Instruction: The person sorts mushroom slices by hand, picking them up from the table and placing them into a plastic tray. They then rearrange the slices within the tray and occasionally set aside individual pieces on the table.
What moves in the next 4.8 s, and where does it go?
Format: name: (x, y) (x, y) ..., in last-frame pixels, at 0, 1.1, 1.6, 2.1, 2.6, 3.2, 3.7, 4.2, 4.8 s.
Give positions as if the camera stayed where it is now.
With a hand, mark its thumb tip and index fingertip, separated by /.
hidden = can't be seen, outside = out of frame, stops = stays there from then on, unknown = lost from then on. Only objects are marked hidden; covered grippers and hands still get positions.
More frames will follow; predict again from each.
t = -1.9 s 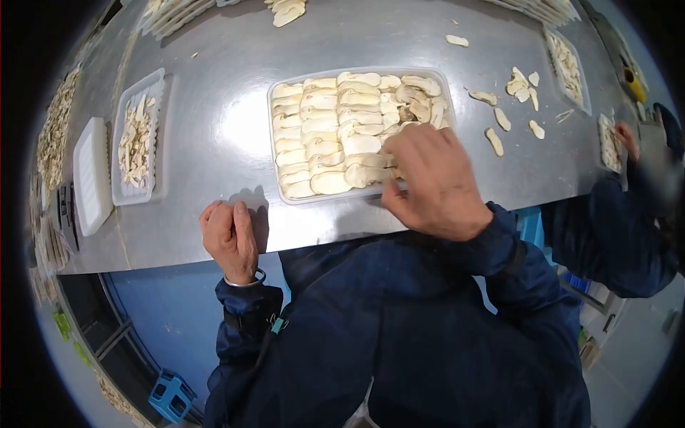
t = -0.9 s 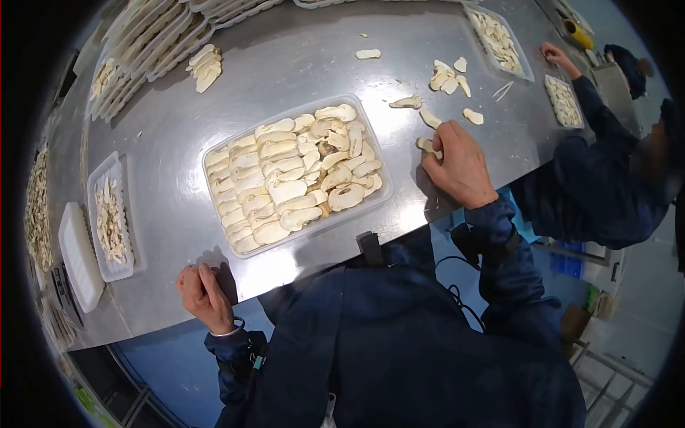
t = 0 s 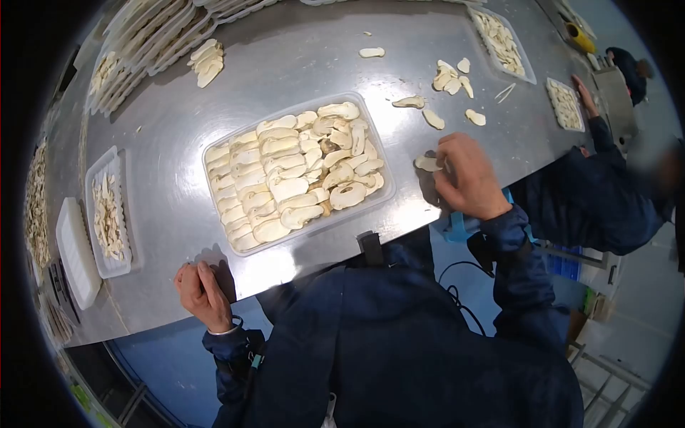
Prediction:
curved mushroom slice: (429, 164) (307, 113) stops
white oblong mushroom slice: (371, 52) (371, 52) (371, 52) (372, 51) (379, 63) (387, 81) (388, 80) (304, 121) (304, 119)
right hand: (442, 171)/(444, 158) (322, 115)/(319, 100) (321, 115)/(316, 100) (388, 53)/(381, 40) (387, 65)/(391, 57) (393, 56)/(397, 58) (401, 84)/(403, 76) (324, 127)/(325, 117) (323, 124)/(322, 109)

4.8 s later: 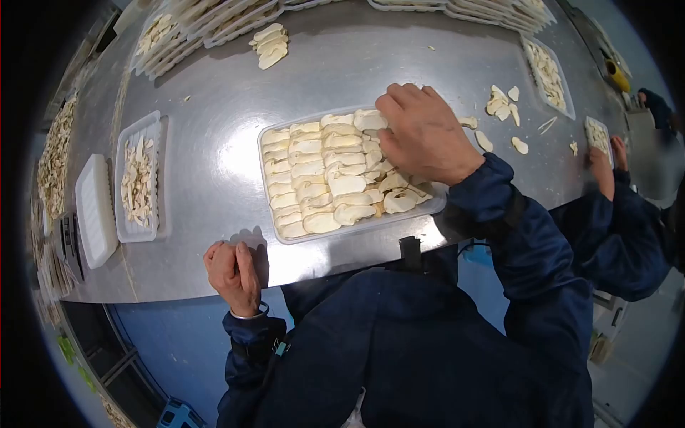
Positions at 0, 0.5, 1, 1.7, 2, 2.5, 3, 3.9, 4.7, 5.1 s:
long brown-edged mushroom slice: (467, 122) (459, 121) (461, 123) (463, 139) (459, 138) (378, 135) (370, 131) stops
cream mushroom slice: (495, 105) (495, 105) (495, 105) (495, 105) (495, 105) (495, 105) (495, 105) (498, 105) (493, 106) (382, 146)
right hand: (390, 129)/(392, 115) (478, 133)/(466, 119) (467, 127)/(473, 119) (473, 148)/(476, 129) (472, 145)/(475, 137) (401, 141)/(401, 131) (392, 138)/(393, 131) (499, 109)/(502, 98) (497, 111)/(502, 105) (402, 153)/(402, 141)

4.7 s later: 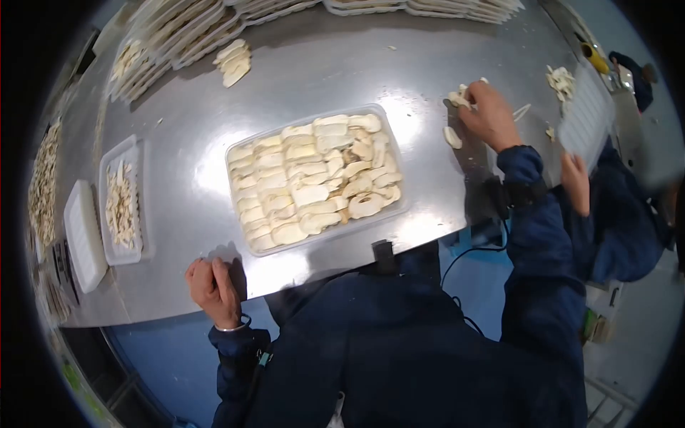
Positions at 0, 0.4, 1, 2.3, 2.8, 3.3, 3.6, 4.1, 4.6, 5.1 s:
cream mushroom slice: (459, 100) (343, 153) (334, 150) stops
small cream mushroom slice: hidden (451, 102) (451, 102) (454, 92) (453, 93) (447, 98) (437, 102) (336, 160) stops
right hand: (463, 104)/(468, 98) (360, 158)/(358, 146) (347, 156)/(345, 142) (455, 100)/(464, 96) (461, 97)/(460, 91) (457, 105)/(461, 101) (443, 111)/(448, 104) (354, 167)/(351, 153) (384, 135)/(379, 113) (451, 82)/(457, 75)

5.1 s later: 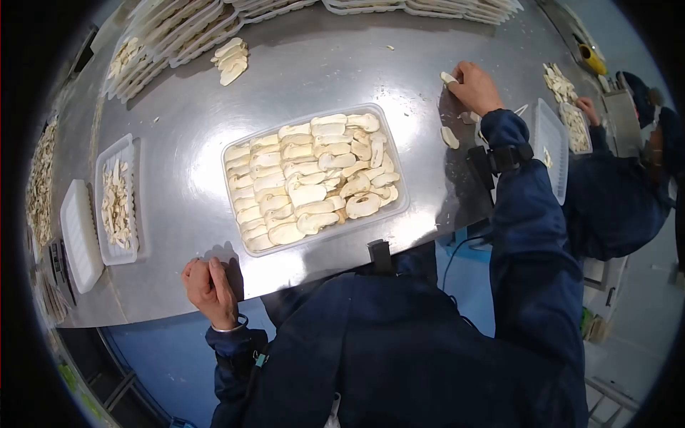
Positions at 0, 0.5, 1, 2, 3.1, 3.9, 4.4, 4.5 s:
tapered mushroom slice: (449, 79) (443, 98) (439, 101) (335, 168) stops
oval mushroom slice: (449, 137) (449, 137) (449, 137) (449, 137) (437, 145) (433, 156) (347, 183) (340, 182)
right hand: (449, 82)/(455, 75) (464, 100)/(468, 90) (443, 108)/(448, 98) (366, 168)/(366, 145) (445, 150)/(447, 141) (439, 162)/(441, 150) (356, 193)/(359, 181) (350, 194)/(353, 182)

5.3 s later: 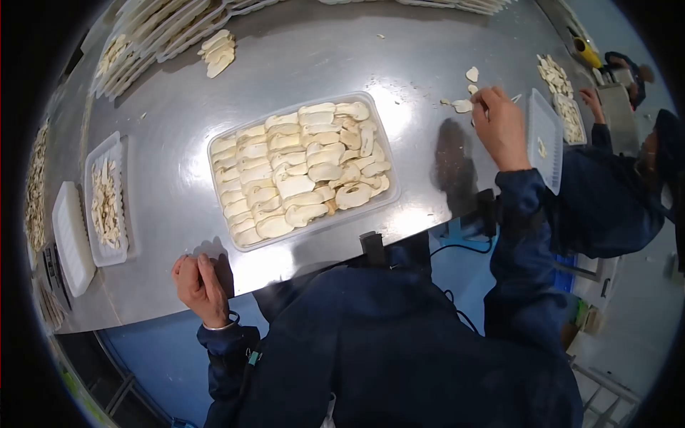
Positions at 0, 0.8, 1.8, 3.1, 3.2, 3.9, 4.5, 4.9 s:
short white mushroom slice: (462, 106) (460, 113) (443, 122) (331, 181) stops
wedge-shaped mushroom slice: (472, 74) (472, 74) (472, 74) (472, 74) (472, 74) (466, 78) (405, 130) (344, 191)
right hand: (477, 109)/(474, 98) (466, 120)/(473, 115) (444, 130)/(456, 125) (381, 169)/(380, 142) (456, 120)/(460, 100) (476, 81)/(477, 76) (416, 143)/(424, 126) (354, 205)/(353, 186)

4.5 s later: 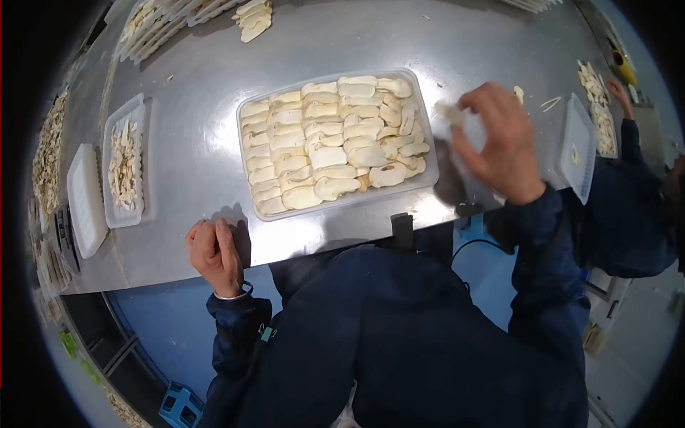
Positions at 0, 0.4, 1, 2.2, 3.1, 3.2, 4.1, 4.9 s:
wedge-shaped mushroom slice: (449, 113) (379, 168) (369, 166) stops
stubby mushroom slice: (521, 123) (521, 123) hidden (373, 180) stops
narrow mushroom slice: (519, 94) (519, 94) (519, 94) (519, 94) (515, 92) (514, 93) (398, 115) (407, 120)
right hand: (460, 128)/(470, 112) (389, 184)/(391, 164) (476, 127)/(490, 110) (389, 194)/(390, 176) (514, 91)/(523, 90) (512, 93)/(523, 93) (414, 104)/(403, 102) (517, 104)/(511, 98)

